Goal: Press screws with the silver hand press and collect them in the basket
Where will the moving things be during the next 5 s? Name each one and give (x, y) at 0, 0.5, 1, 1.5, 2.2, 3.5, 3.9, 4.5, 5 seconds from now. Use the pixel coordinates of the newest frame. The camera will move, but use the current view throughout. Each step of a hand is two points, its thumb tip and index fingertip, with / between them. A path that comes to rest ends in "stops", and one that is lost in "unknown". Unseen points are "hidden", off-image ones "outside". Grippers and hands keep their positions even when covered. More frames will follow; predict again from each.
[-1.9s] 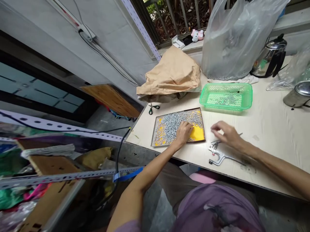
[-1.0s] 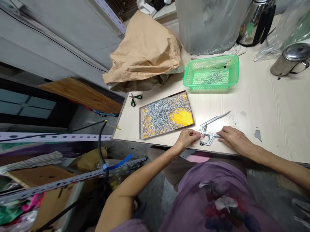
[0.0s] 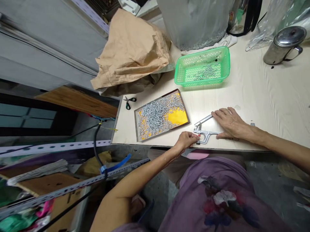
silver hand press: (205, 130) (207, 129) (216, 128) (217, 128) (206, 124) (201, 132) (203, 129) stops
small silver screw: hidden hidden hidden hidden hidden (186, 124) (197, 135) stops
left hand: (201, 138)/(198, 140) (207, 134)/(205, 127) (217, 133)/(216, 124) (217, 133)/(215, 126) (224, 147)/(225, 136) (185, 125)/(185, 125) (198, 135)/(195, 141) (198, 137)/(194, 142) (199, 139)/(196, 142)
right hand: (213, 135)/(209, 114) (214, 130)/(213, 123) (220, 131)/(219, 126) (220, 130)/(218, 127) (198, 136)/(200, 137) (211, 135)/(211, 135) (214, 132)/(215, 137) (215, 133)/(216, 137) (214, 135)/(208, 116)

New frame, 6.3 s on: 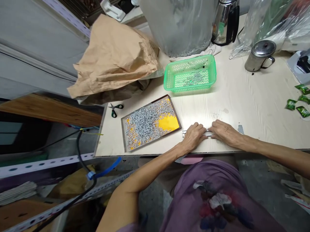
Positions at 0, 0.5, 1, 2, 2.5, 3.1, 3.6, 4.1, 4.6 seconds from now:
silver hand press: (206, 133) (193, 133) (191, 139) (192, 139) (193, 137) (194, 136) (193, 135) (193, 135) (203, 132)
small silver screw: hidden hidden hidden hidden (176, 126) (189, 143) (190, 143) (189, 144) hidden
left hand: (208, 135)/(204, 133) (211, 141)/(210, 129) (222, 154)/(219, 140) (162, 117)/(163, 118) (173, 127)/(173, 129) (191, 143)/(188, 147) (188, 145)/(189, 148) (188, 144)/(187, 148) (203, 137)/(204, 123)
right hand: (210, 133)/(210, 133) (210, 129)/(209, 124) (193, 134)/(193, 133) (193, 105)/(189, 104) (205, 137)/(202, 136) (204, 138)/(204, 140) (203, 141)/(197, 124) (203, 136)/(201, 126) (208, 138)/(203, 126)

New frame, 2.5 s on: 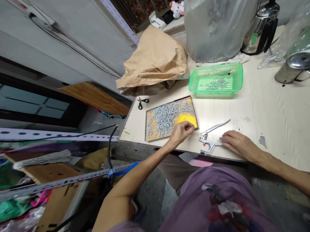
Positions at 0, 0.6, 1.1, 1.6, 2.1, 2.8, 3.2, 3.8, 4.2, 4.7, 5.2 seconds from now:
silver hand press: (211, 140) (211, 139) (209, 139) (209, 139) (220, 137) (223, 140) (210, 138) (210, 138) (211, 130) (209, 136) (210, 136)
small silver screw: (195, 127) (205, 145) (205, 146) (204, 147) hidden hidden hidden hidden hidden hidden hidden
left hand: (192, 128)/(192, 129) (207, 146)/(203, 149) (203, 147)/(203, 150) (202, 147)/(202, 151) (219, 143)/(222, 128) (223, 142)/(220, 142) (227, 150)/(230, 139) (237, 164)/(232, 151) (213, 162)/(215, 157) (183, 115)/(185, 113) (183, 114)/(183, 116)
right hand: (223, 142)/(219, 141) (221, 144)/(220, 146) (218, 147)/(215, 128) (219, 142)/(218, 131) (224, 144)/(221, 131) (225, 139)/(227, 143) (227, 132)/(226, 130) (206, 148)/(206, 148) (198, 143)/(200, 144) (201, 146)/(201, 147) (198, 142)/(200, 145)

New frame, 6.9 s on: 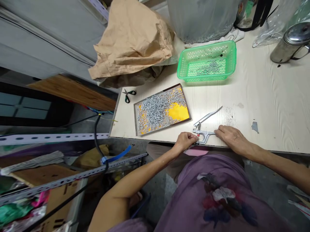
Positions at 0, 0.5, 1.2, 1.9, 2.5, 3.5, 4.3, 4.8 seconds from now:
silver hand press: (204, 129) (204, 128) (211, 127) (216, 127) (203, 126) (199, 132) (202, 128) (203, 129)
small silver screw: hidden hidden hidden hidden hidden hidden (185, 119) (197, 135)
left hand: (198, 138)/(197, 141) (198, 138)/(197, 140) (210, 135)/(209, 124) (217, 130)/(215, 127) (222, 137)/(223, 125) (179, 121)/(182, 119) (183, 121)/(183, 122) (200, 137)/(195, 140)
right hand: (222, 133)/(217, 138) (214, 134)/(210, 114) (216, 131)/(215, 123) (220, 126)/(220, 128) (220, 119)/(218, 115) (190, 125)/(191, 127) (215, 130)/(213, 129) (218, 134)/(213, 133)

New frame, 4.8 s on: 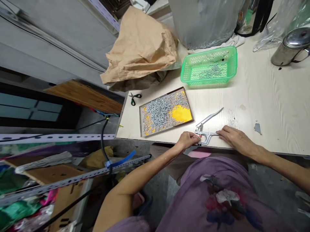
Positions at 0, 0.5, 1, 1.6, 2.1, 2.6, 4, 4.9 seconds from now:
silver hand press: (206, 130) (206, 130) (206, 130) (215, 129) (219, 131) (219, 132) (206, 131) (208, 131)
left hand: (203, 138)/(198, 142) (203, 140)/(199, 142) (204, 140)/(199, 142) (215, 135)/(214, 127) (219, 135)/(218, 130) (219, 133)/(216, 134) (232, 163)/(231, 151) (174, 107)/(175, 111)
right hand: (220, 135)/(216, 135) (222, 134)/(221, 139) (217, 136)/(212, 115) (219, 133)/(218, 126) (222, 134)/(223, 131) (223, 131)/(223, 135) (199, 140)/(202, 141) (202, 63)/(200, 58)

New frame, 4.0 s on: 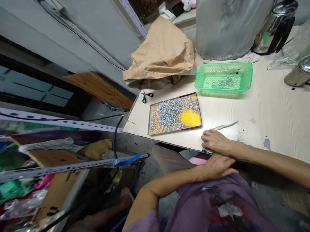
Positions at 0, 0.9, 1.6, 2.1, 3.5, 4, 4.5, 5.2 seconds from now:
silver hand press: (212, 139) (214, 139) (212, 138) (212, 133) (222, 132) (224, 133) (224, 135) (210, 136)
left hand: (236, 175)/(236, 163) (183, 111)/(184, 115) (206, 143)/(202, 145) (207, 141)/(205, 144) (222, 139)/(223, 127) (225, 136)/(225, 129) (226, 135)/(223, 135) (235, 157)/(236, 146)
right hand: (205, 146)/(207, 148) (220, 75)/(218, 69) (225, 146)/(224, 148) (230, 138)/(226, 141) (226, 138)/(225, 128) (230, 135)/(228, 131) (229, 133)/(228, 135) (223, 121)/(223, 122)

